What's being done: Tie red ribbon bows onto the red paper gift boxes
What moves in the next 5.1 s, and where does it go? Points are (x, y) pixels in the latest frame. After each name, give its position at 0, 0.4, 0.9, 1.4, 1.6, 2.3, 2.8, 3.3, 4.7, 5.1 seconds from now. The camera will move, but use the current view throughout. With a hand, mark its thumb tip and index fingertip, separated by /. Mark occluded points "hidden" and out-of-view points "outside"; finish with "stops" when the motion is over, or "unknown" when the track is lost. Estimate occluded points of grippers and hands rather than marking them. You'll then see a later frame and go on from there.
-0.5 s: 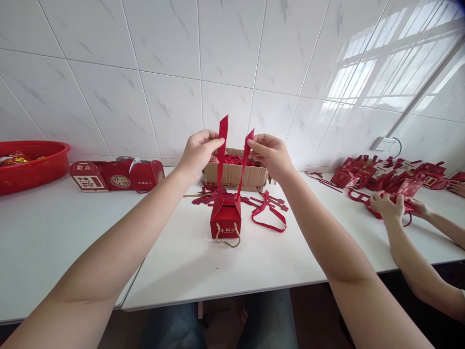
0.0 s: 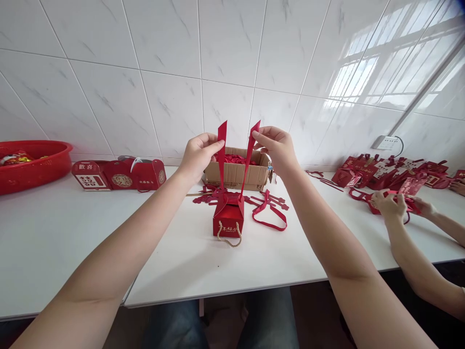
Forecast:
red satin ribbon: (222, 152) (223, 152) (237, 146) (247, 143) (247, 144) (249, 155) (247, 159) (245, 162) (238, 173) (236, 194)
left hand: (226, 143)/(224, 145) (228, 136)/(224, 143) (244, 137)/(238, 138) (251, 141)/(243, 135) (253, 143)/(241, 139) (244, 158)/(242, 161) (240, 152)/(240, 156) (251, 145)/(249, 148) (218, 156)/(217, 158) (197, 174)/(196, 172)
right hand: (253, 132)/(256, 137) (247, 130)/(248, 136) (237, 136)/(244, 140) (246, 133)/(248, 143) (245, 128)/(248, 142) (243, 139)/(244, 144) (246, 146)/(250, 153) (249, 151)/(243, 157) (267, 181)/(262, 185) (287, 202)/(285, 207)

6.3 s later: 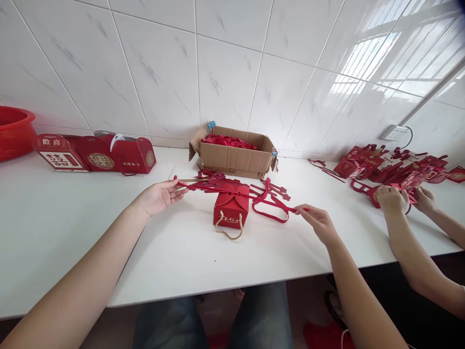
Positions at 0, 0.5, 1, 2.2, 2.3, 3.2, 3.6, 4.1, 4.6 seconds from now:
left hand: (184, 179)/(181, 179) (183, 182)/(180, 180) (179, 182)/(178, 181) (233, 188)/(225, 181) (232, 189)/(223, 183) (226, 193)/(217, 190) (226, 193)/(217, 188) (249, 182)/(241, 182) (246, 176)/(243, 181)
right hand: (300, 211)/(295, 216) (302, 210)/(298, 216) (304, 210)/(300, 217) (245, 188)/(251, 191) (245, 189)/(255, 195) (248, 193)/(253, 208) (255, 187)/(251, 196) (242, 187)/(239, 186) (239, 189)/(237, 187)

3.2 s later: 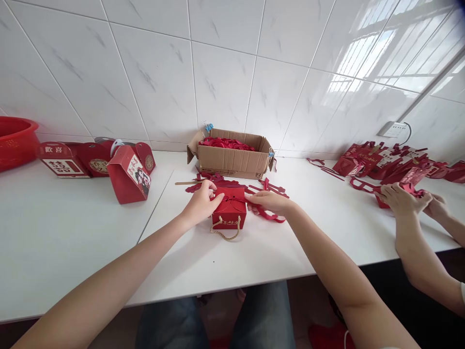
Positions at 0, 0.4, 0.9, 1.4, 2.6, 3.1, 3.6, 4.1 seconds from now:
red satin ribbon: (231, 199) (232, 192) (236, 192) (235, 190) (234, 195) (235, 193) (238, 192) (239, 190)
left hand: (224, 195)/(215, 193) (223, 194)/(215, 191) (245, 184)/(238, 184) (242, 177)/(240, 183) (239, 187)/(237, 179) (239, 165)/(235, 159) (240, 190)/(234, 190) (239, 193)/(240, 186)
right hand: (246, 194)/(250, 209) (251, 188)/(248, 198) (239, 189)/(236, 188) (236, 190)/(234, 189) (236, 196)/(234, 201) (231, 196)/(234, 208) (237, 190)/(240, 200) (238, 190)/(246, 189)

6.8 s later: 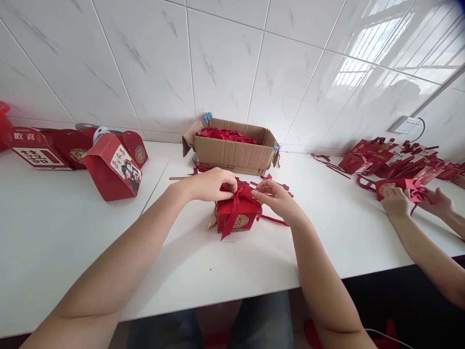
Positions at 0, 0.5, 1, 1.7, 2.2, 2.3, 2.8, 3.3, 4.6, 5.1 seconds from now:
red satin ribbon: (238, 196) (240, 199) (238, 199) (237, 199) (236, 200) (236, 199) (236, 197) (236, 197) (230, 204) (235, 200)
right hand: (251, 191)/(257, 193) (252, 194)/(247, 192) (255, 195)/(237, 196) (255, 196)/(237, 196) (252, 199)/(235, 197) (253, 198)/(236, 198) (250, 201)/(237, 196) (255, 205)/(237, 196) (252, 211)/(231, 205) (259, 196)/(246, 184)

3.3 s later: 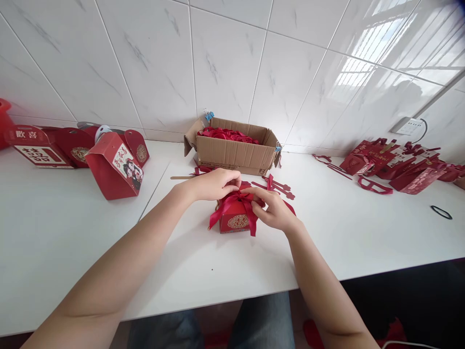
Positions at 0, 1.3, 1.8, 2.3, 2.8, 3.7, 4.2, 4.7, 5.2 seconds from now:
small red gift box with rope handle: (237, 212) (235, 213) (236, 212) (236, 211) (236, 213) (231, 216) (230, 218) stops
red satin ribbon: (238, 197) (232, 204) (237, 200) (238, 198) (236, 200) (230, 203) (229, 204) stops
left hand: (237, 189)/(236, 192) (240, 188)/(234, 193) (239, 191)/(228, 195) (233, 197)/(234, 194) (233, 197)/(238, 191) (222, 195)/(230, 192) (223, 196)/(230, 194) (223, 197)/(226, 194) (224, 196)/(224, 196)
right hand: (257, 205)/(239, 196) (254, 211)/(233, 205) (262, 196)/(249, 184) (263, 196)/(245, 187) (260, 199)/(243, 189) (253, 204)/(237, 194) (251, 205)/(233, 200) (250, 206)/(231, 205) (249, 206)/(231, 205)

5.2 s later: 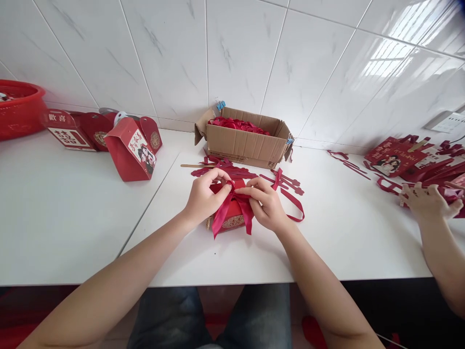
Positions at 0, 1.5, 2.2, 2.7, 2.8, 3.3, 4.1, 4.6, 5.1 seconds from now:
left hand: (229, 184)/(229, 184) (221, 183)/(226, 185) (227, 184)/(233, 181) (223, 186)/(232, 185) (223, 185)/(232, 185) (222, 186)/(230, 186) (224, 186)/(229, 183) (228, 184)/(231, 180) (226, 188)/(227, 169)
right hand: (253, 196)/(235, 194) (256, 198)/(240, 192) (263, 191)/(240, 187) (259, 194)/(235, 195) (260, 195)/(234, 195) (259, 194)/(234, 194) (267, 192)/(257, 173) (266, 191)/(257, 176) (263, 194)/(240, 193)

